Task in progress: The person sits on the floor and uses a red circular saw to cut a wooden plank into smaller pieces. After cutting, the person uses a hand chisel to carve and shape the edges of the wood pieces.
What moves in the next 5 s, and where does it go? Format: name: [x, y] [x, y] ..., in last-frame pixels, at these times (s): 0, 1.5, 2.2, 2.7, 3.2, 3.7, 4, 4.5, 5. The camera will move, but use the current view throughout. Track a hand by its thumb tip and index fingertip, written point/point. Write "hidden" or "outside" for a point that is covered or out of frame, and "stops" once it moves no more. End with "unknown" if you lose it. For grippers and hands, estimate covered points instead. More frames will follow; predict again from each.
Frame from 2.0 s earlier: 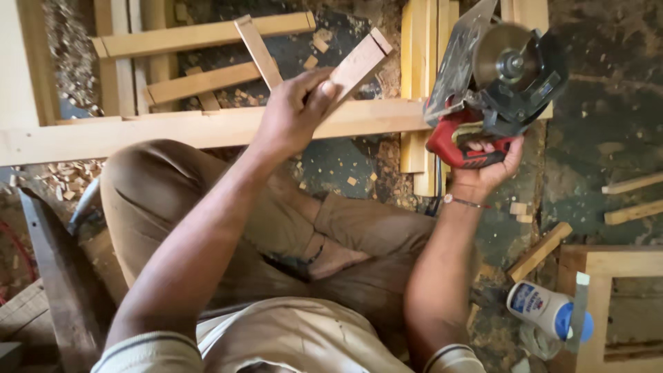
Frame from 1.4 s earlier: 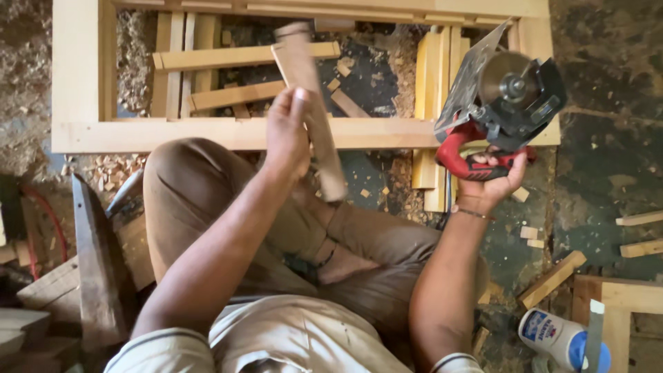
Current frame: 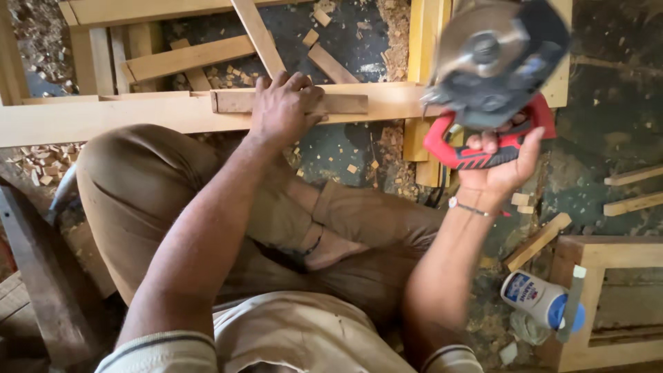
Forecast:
red circular saw: [492, 88] [421, 138] [419, 130] [419, 120] [433, 57] [514, 62] [508, 56] [501, 49] [501, 48]
short wooden strip with scored ends: [290, 103] [292, 99] [293, 99] [292, 100] [289, 98] [292, 97] [318, 94] [334, 129] [324, 145]
left hand: [323, 117]/[319, 94] [334, 120]/[328, 92] [334, 120]/[328, 90] [334, 122]/[329, 91] [331, 123]/[330, 96] [305, 114]/[302, 85] [322, 111]/[318, 83] [330, 146]/[334, 109] [319, 151]/[325, 151]
right hand: [545, 132]/[521, 119] [437, 164]/[446, 149] [438, 155]/[443, 149] [439, 143]/[443, 138] [463, 71]/[471, 59] [555, 115]/[540, 100] [542, 111]/[526, 96] [530, 102]/[519, 82] [510, 96]/[493, 96]

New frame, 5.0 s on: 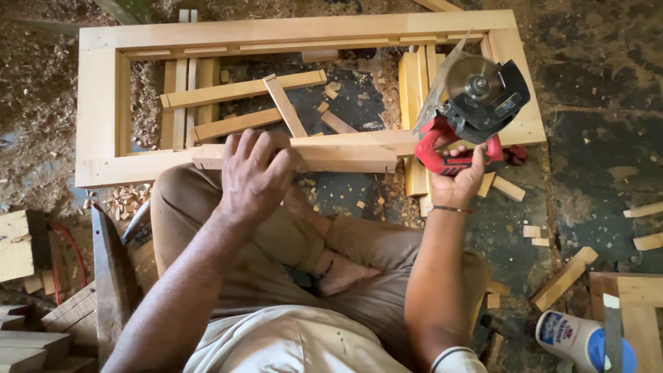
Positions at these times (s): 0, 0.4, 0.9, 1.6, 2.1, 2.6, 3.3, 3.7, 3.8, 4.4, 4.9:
red circular saw: [468, 109] [477, 112] [451, 140] [463, 104] [509, 125] [561, 187] [560, 206] [556, 198] [546, 196] [525, 183] [525, 183]
short wooden strip with scored ends: [294, 159] [305, 166] [227, 162] [192, 178] [197, 163] [176, 178] [142, 170] [138, 158] [111, 160] hidden hidden
left hand: [293, 165]/[293, 160] [298, 179]/[296, 163] [229, 170]/[226, 152] [201, 179]/[190, 176] [217, 173]/[199, 160] [183, 192]/[167, 181] [161, 181]/[146, 161] [154, 172]/[134, 160] [126, 175]/[106, 172] [104, 94]/[99, 90] [82, 169]/[64, 167]
right hand: [487, 145]/[472, 146] [482, 144]/[468, 148] [497, 141]/[484, 152] [471, 137]/[474, 150] [503, 142]/[499, 153] [579, 205]/[578, 204] [601, 230]/[596, 220] [594, 217]/[587, 206] [581, 202]/[573, 195] [378, 150]/[382, 111] [401, 152]/[406, 132]

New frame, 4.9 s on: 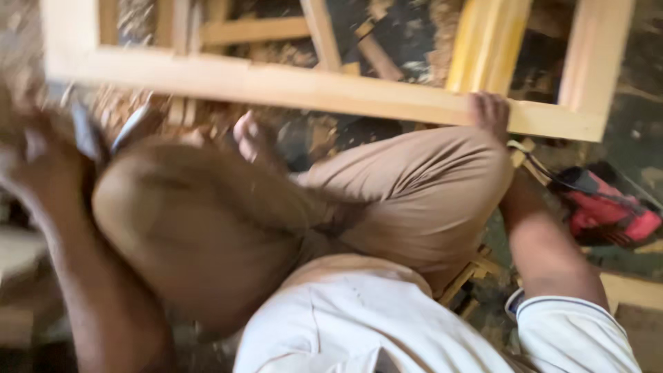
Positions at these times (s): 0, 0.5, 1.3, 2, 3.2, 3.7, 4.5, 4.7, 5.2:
short wooden strip with scored ends: hidden hidden [135, 49] [166, 52] [138, 98] [112, 88] stops
tapered dark wooden mallet: [88, 135] [88, 135] [88, 135] [88, 135] [88, 135] [38, 154] [185, 123] [207, 150] [235, 178]
left hand: [90, 142]/[68, 136] [73, 106]/[55, 106] [122, 37]/[109, 54] [136, 76]/[81, 53] [182, 92]/[166, 101] [118, 172]/[68, 163] [121, 121]/[111, 94] [123, 134]/[101, 126] [129, 127]/[122, 136]
right hand: [455, 128]/[468, 105] [447, 119]/[446, 93] [450, 103]/[451, 87] [361, 94]/[362, 60] [276, 105]/[285, 58] [282, 97]/[286, 53] [254, 126]/[242, 131] [262, 150]/[248, 150] [250, 175]/[255, 160]

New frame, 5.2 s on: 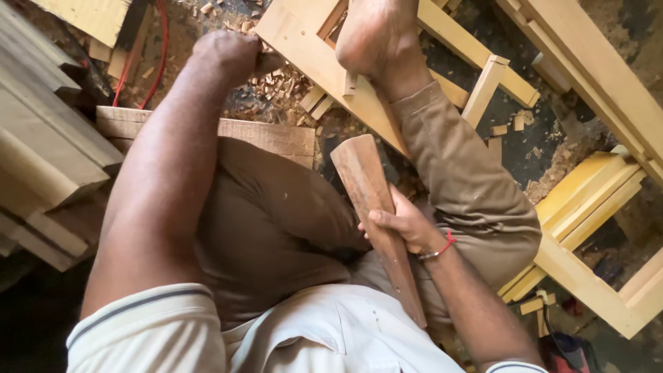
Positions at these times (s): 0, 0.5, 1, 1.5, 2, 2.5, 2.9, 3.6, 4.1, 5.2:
tapered dark wooden mallet: [377, 220] [376, 221] [379, 228] [372, 224] [372, 224] [362, 210] [375, 216] [417, 244] [557, 255] [555, 157]
wide chisel with wooden handle: [254, 62] [265, 81] [227, 43] [328, 65] [333, 53] [405, 55] [464, 83] [460, 90] [458, 94] [440, 89]
left hand: [263, 58]/[246, 56] [266, 90]/[259, 70] [249, 3]/[248, 9] outside/[302, 4] outside/[297, 3] [465, 66]/[445, 9] [487, 111]/[444, 101] [460, 95]/[465, 85] [463, 119]/[455, 101] [443, 120]/[433, 101]
right hand: [375, 212]/[367, 183] [365, 217]/[374, 168] [376, 201]/[385, 166] [408, 143]/[402, 135] [373, 155]/[374, 163] [362, 230]/[377, 191] [360, 223]/[370, 198] [416, 283]/[422, 234] [503, 244]/[538, 200] [531, 193]/[542, 178]

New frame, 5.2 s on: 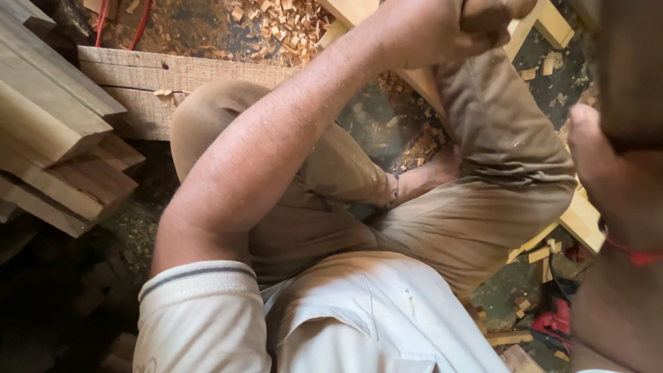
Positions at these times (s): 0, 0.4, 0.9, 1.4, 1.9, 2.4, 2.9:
tapered dark wooden mallet: [632, 83] [648, 109] [634, 81] [619, 53] [659, 87] [570, 34] outside
wide chisel with wooden handle: [485, 15] [495, 10] [487, 4] outside outside [468, 1] outside
left hand: [497, 45]/[486, 24] [516, 34]/[502, 7] [508, 10]/[503, 4] [496, 28]/outside [494, 22]/outside [486, 28]/outside [501, 22]/outside
right hand: [592, 128]/[606, 110] [601, 129]/[596, 114] [610, 136]/[616, 127] [592, 92]/[616, 61] [598, 94]/[608, 72] [575, 98]/[656, 32] [609, 114]/[620, 78]

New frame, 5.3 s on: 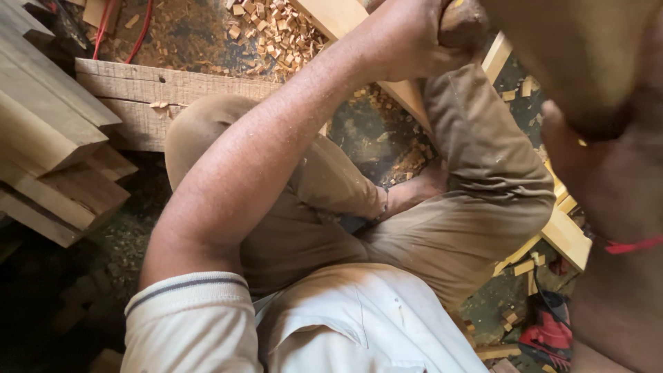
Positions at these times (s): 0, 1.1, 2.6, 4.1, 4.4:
tapered dark wooden mallet: [575, 62] outside [637, 75] [480, 178] [399, 211]
wide chisel with wooden handle: hidden [471, 9] [460, 41] [429, 26] [369, 4]
right hand: [563, 113]/[608, 64] [618, 125]/[623, 91] [578, 129]/[616, 102] [455, 211]/[485, 147] [398, 230]/[405, 183]

